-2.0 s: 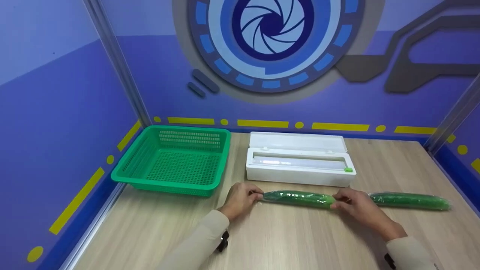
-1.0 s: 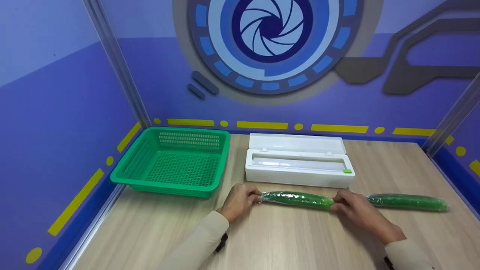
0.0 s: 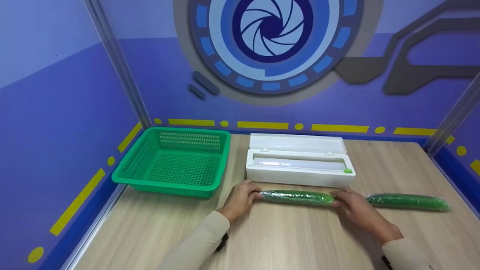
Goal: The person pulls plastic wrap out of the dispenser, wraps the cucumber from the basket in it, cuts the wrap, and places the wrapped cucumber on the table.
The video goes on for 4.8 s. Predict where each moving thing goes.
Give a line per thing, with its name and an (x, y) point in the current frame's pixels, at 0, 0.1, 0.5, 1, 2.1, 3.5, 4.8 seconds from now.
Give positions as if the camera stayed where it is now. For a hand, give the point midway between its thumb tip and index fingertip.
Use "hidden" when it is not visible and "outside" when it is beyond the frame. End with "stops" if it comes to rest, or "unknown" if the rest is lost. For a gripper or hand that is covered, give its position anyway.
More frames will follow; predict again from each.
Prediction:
plastic-wrapped cucumber: (298, 197) (298, 197) (298, 198) (297, 201) (296, 201) (295, 200) (307, 208)
left hand: (264, 196) (265, 195) (265, 194) (263, 197) (262, 201) (261, 200) (271, 212)
right hand: (332, 200) (333, 201) (332, 208) (330, 200) (329, 203) (330, 210) (344, 216)

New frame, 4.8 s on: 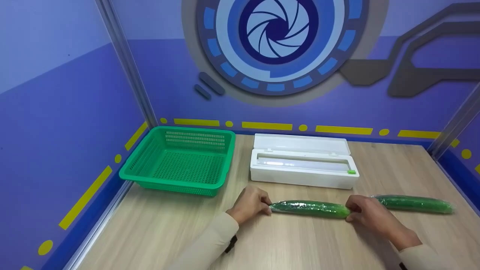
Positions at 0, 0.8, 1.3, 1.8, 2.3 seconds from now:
plastic-wrapped cucumber: (311, 208) (338, 217) (354, 220) (368, 221) (378, 220)
left hand: (274, 211) (300, 220) (315, 222) (327, 223) (336, 223)
right hand: (347, 217) (377, 225) (394, 227) (405, 226) (417, 228)

